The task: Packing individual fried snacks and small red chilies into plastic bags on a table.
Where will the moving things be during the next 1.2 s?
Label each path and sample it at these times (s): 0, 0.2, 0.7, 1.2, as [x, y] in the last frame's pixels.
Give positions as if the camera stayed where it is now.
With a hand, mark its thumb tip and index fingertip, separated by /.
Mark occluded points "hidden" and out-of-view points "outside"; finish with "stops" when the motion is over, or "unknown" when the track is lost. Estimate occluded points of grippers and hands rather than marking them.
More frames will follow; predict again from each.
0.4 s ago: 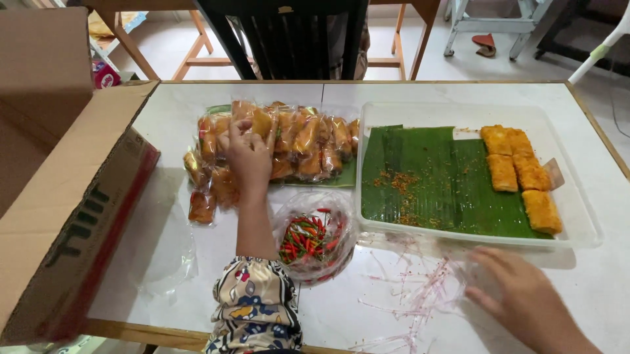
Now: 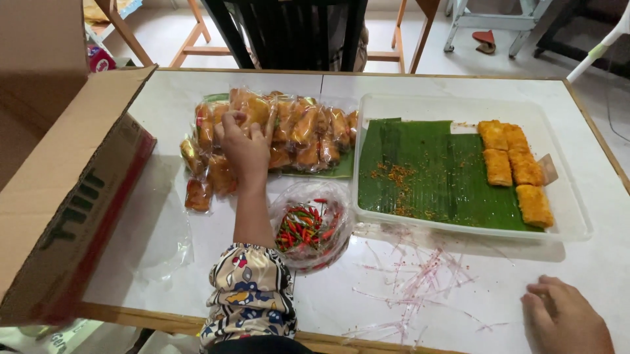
plastic-wrapped fried snack: [254, 108] [250, 94] [260, 107] [255, 109]
left hand: [252, 125]/[246, 118] [249, 105]/[243, 103] [269, 122]/[252, 109] [219, 274]/[219, 269]
right hand: [531, 296]/[539, 284] [516, 291]/[514, 286] [514, 287]/[517, 282] [541, 305]/[540, 299]

